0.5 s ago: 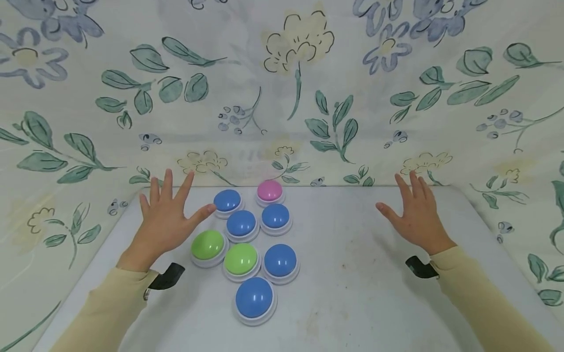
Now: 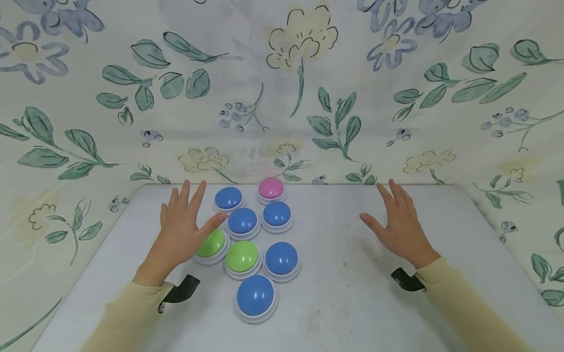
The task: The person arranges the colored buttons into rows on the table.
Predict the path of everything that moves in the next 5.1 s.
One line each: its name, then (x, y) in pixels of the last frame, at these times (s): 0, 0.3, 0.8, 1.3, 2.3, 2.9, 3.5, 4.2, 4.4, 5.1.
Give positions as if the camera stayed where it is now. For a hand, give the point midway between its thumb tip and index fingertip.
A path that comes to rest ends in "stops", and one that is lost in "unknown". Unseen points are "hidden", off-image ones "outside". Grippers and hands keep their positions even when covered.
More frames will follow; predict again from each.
blue dome button with white base: (282, 260) (282, 260) (282, 260) (282, 260) (282, 260) (282, 259) (286, 257) (299, 252) (305, 248) (330, 231)
left hand: (203, 197) (217, 209) (236, 225) (249, 234) (260, 255) (263, 256) (268, 254) (281, 247) (286, 243) (309, 227)
right hand: (354, 200) (335, 210) (317, 222) (293, 237) (273, 254) (272, 256) (275, 254) (288, 248) (294, 245) (317, 230)

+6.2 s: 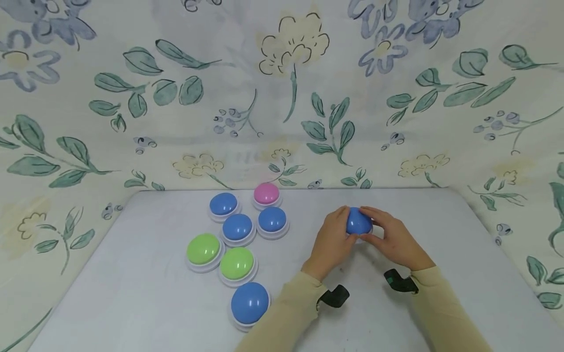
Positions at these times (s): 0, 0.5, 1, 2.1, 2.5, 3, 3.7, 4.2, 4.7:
blue dome button with white base: (358, 223) (369, 221) (379, 222) stops
left hand: (337, 219) (349, 217) (358, 217) (356, 217) (346, 213) (324, 207) (279, 205) (260, 204) (251, 203)
right hand: (345, 222) (356, 220) (365, 221) (367, 221) (366, 218) (356, 214) (333, 215) (301, 215) (279, 213)

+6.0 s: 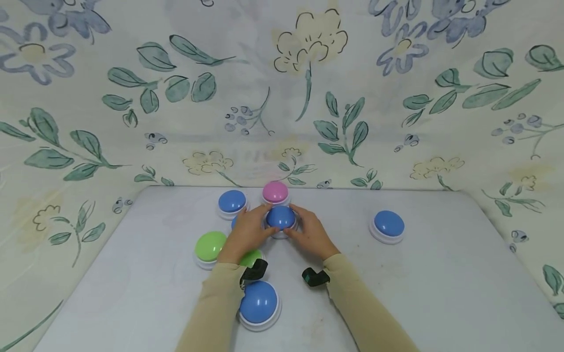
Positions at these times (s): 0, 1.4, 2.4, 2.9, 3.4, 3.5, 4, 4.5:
blue dome button with white base: (281, 219) (286, 215) (298, 213) (311, 216) (328, 219) (331, 219) (343, 221) (350, 220)
left hand: (261, 216) (267, 211) (278, 209) (291, 212) (306, 215) (308, 215) (321, 216) (328, 214)
right hand: (273, 216) (275, 211) (286, 211) (300, 214) (314, 217) (316, 218) (329, 218) (336, 217)

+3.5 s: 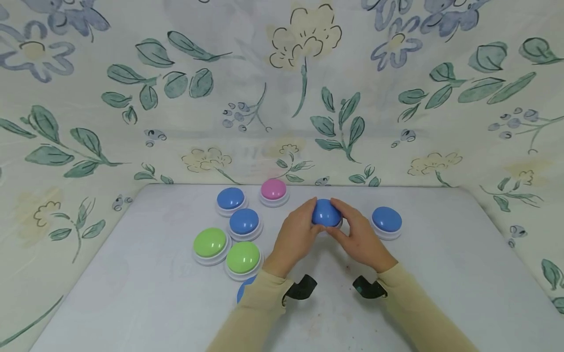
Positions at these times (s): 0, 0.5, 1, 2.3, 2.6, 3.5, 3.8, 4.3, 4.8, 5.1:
blue dome button with white base: (327, 214) (339, 215) (347, 215) (352, 218) stops
left hand: (305, 211) (318, 211) (325, 210) unknown
right hand: (313, 213) (325, 214) (333, 213) (341, 216) (340, 217) (340, 212) (339, 209) (322, 215) (298, 231) (282, 248)

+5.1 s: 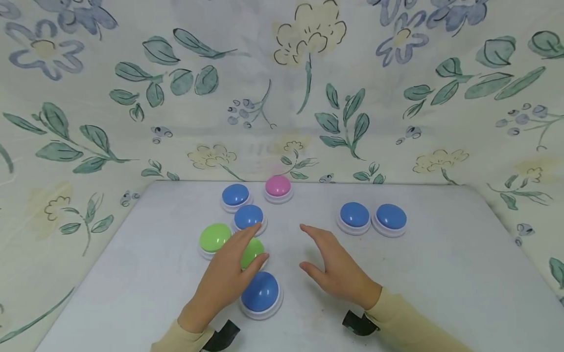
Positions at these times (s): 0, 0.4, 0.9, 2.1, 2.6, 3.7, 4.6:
blue dome button with white base: (260, 293) (260, 293) (260, 293) (259, 294) (261, 291) (280, 258) (297, 234)
left hand: (251, 238) (240, 257) (240, 281) (244, 289) (247, 286) (262, 254) (278, 230)
right hand: (286, 244) (269, 260) (251, 281) (247, 287) (248, 284) (268, 255) (284, 232)

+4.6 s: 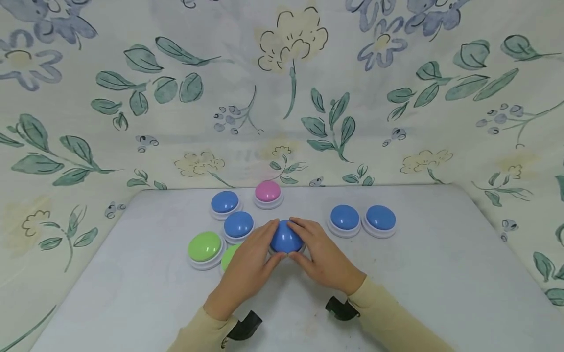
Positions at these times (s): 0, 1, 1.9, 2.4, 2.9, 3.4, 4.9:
blue dome button with white base: (286, 239) (301, 215) (307, 213) (308, 216) stops
left hand: (267, 236) (281, 212) (288, 210) (289, 212) (290, 214) (290, 214) (246, 202)
right hand: (274, 237) (287, 214) (294, 212) (296, 214) (296, 215) (297, 216) (274, 206)

